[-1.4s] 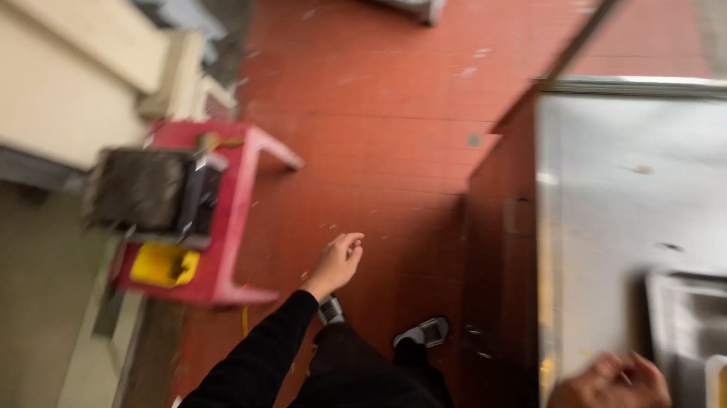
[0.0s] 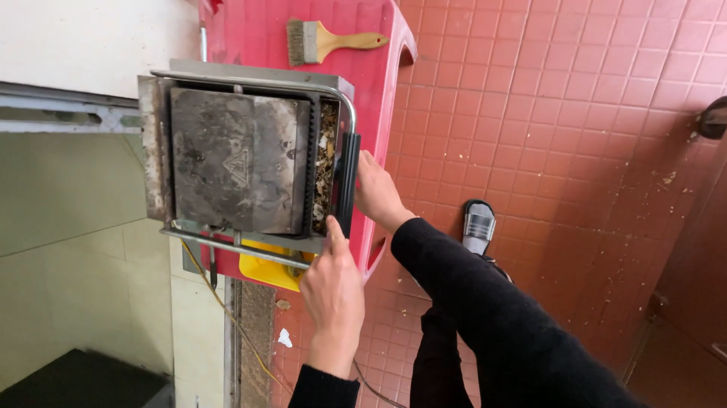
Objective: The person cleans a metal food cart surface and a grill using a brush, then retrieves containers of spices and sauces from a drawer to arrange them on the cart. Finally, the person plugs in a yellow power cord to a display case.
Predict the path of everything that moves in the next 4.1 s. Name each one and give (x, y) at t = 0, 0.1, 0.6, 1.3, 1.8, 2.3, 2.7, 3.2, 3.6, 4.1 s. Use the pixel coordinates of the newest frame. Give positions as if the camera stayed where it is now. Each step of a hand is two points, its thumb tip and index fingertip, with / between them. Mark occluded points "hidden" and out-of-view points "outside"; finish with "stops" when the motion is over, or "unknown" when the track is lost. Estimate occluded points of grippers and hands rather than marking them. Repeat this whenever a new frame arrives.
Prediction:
light wooden-handled cleaning brush: (325, 42) (325, 42) (325, 42) (325, 42) (325, 42) (325, 42) (324, 49) outside outside hidden
left hand: (340, 252)/(328, 220) (339, 256)/(327, 219) (341, 249)/(326, 219) (343, 249)/(325, 220) (336, 242)/(321, 218) (369, 52)/(374, 53) (361, 42)/(367, 40) (632, 21)/(639, 13) outside unknown
right hand: (350, 181)/(345, 157) (345, 176)/(343, 154) (345, 162)/(353, 181) (339, 178)/(346, 170) (457, 149)/(451, 153) (542, 125)/(526, 125) (588, 118)/(571, 118) (699, 115)/(668, 106) outside outside

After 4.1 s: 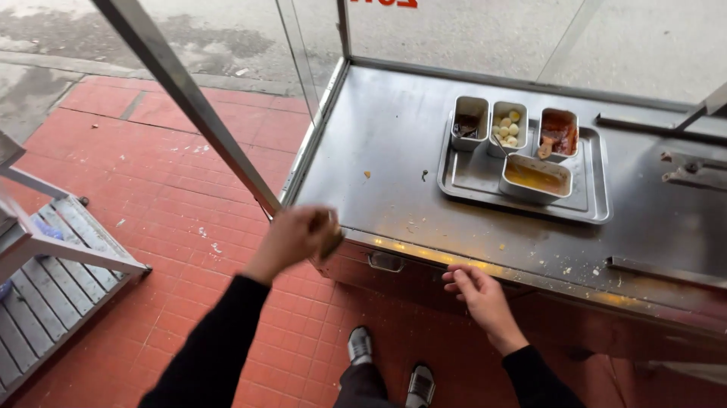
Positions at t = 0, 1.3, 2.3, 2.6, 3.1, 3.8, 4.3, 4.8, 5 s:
light wooden-handled cleaning brush: (329, 238) (349, 187) (429, 251) (363, 172) (386, 142) (382, 168) (470, 209) (512, 217) (585, 308)
left hand: (337, 220)/(337, 218) (340, 215)/(335, 211) (409, 274)/(411, 268) (372, 199)/(373, 193) (384, 169)/(385, 162) (389, 196)/(390, 187) (465, 246)/(467, 238) (506, 251)/(509, 237) (561, 330)/(565, 319)
right hand: (457, 273)/(447, 269) (482, 243)/(474, 240) (513, 261)/(504, 256) (514, 272)/(505, 266) (531, 291)/(521, 283) (554, 306)/(542, 298) (607, 333)/(593, 322) (649, 378)/(633, 364) (652, 397)/(636, 384)

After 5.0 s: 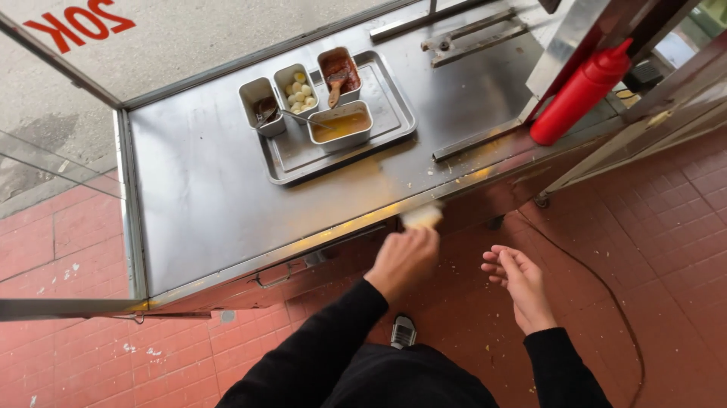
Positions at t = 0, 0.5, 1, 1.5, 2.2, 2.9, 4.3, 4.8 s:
light wooden-handled cleaning brush: (421, 220) (467, 216) (426, 134) (453, 169) (485, 157) (515, 145) (329, 219) (327, 298)
left hand: (420, 247)/(419, 236) (454, 234)/(452, 228) (423, 150)/(416, 151) (450, 185)/(445, 187) (497, 153)/(485, 157) (506, 175)/(511, 167) (315, 253)/(313, 246) (305, 320)/(302, 311)
right hand: (504, 252)/(493, 249) (518, 267)/(507, 264) (520, 271)/(510, 268) (522, 256)/(513, 251) (534, 270)/(525, 265) (542, 284)/(532, 277) (467, 273)/(457, 268) (417, 287)/(409, 282)

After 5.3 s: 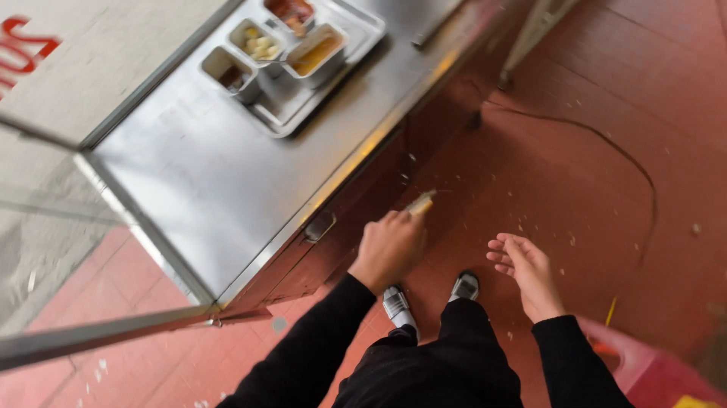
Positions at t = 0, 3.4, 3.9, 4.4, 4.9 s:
light wooden-handled cleaning brush: (420, 206) outside outside outside outside
left hand: (408, 233)/(405, 227) outside outside outside outside

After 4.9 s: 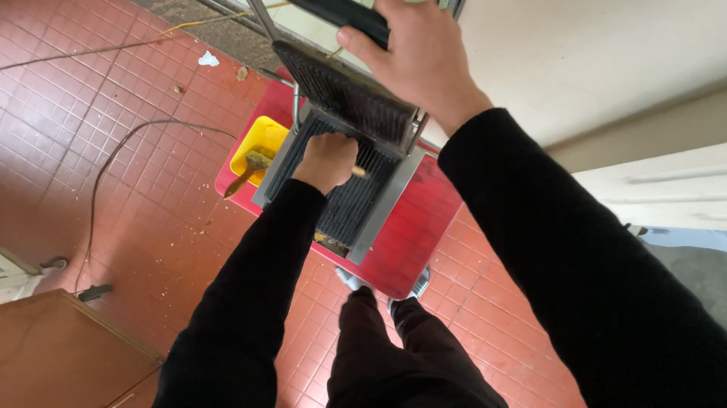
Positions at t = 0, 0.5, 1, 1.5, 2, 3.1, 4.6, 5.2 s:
light wooden-handled cleaning brush: (358, 171) (388, 173) (381, 182) (373, 193) (339, 253) (336, 188) (308, 147) (287, 186)
left hand: (343, 166)/(343, 163) (386, 172)/(371, 175) (373, 167)/(368, 176) (352, 194)/(353, 198) (319, 248)/(316, 256) (325, 196)/(320, 193) (291, 153)/(287, 153) (265, 187)/(268, 183)
right hand: (340, 35)/(371, 29) (338, 42)/(378, 32) (343, 37)/(377, 31) (340, 41)/(377, 41) (339, 47)/(350, 8) (342, 52)/(385, 52) (350, 45)/(384, 45) (349, 44)/(383, 43)

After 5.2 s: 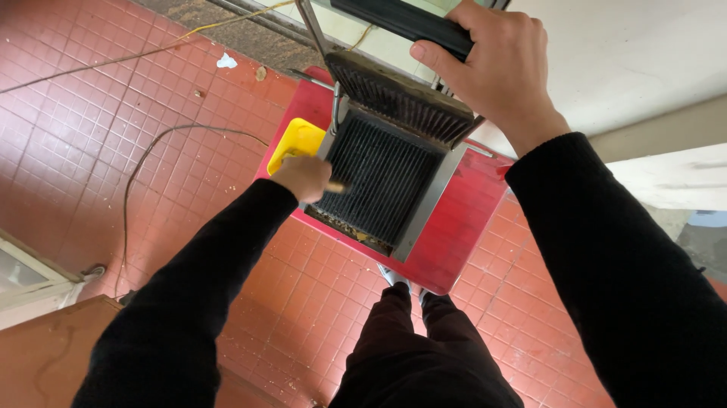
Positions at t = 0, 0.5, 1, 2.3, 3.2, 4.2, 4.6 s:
light wooden-handled cleaning brush: (334, 187) (328, 198) (343, 190) (330, 247) (416, 159) (368, 276) (401, 175)
left hand: (313, 189)/(314, 185) (300, 204)/(319, 206) (320, 205)/(330, 204) (317, 235)/(314, 239) (397, 163)/(393, 167) (373, 284)/(351, 269) (396, 184)/(409, 177)
right hand: (417, 43)/(451, 40) (416, 48)/(450, 45) (413, 53)/(447, 49) (411, 53)/(446, 50) (407, 62)/(441, 57) (410, 54)/(445, 51) (409, 56)/(443, 49)

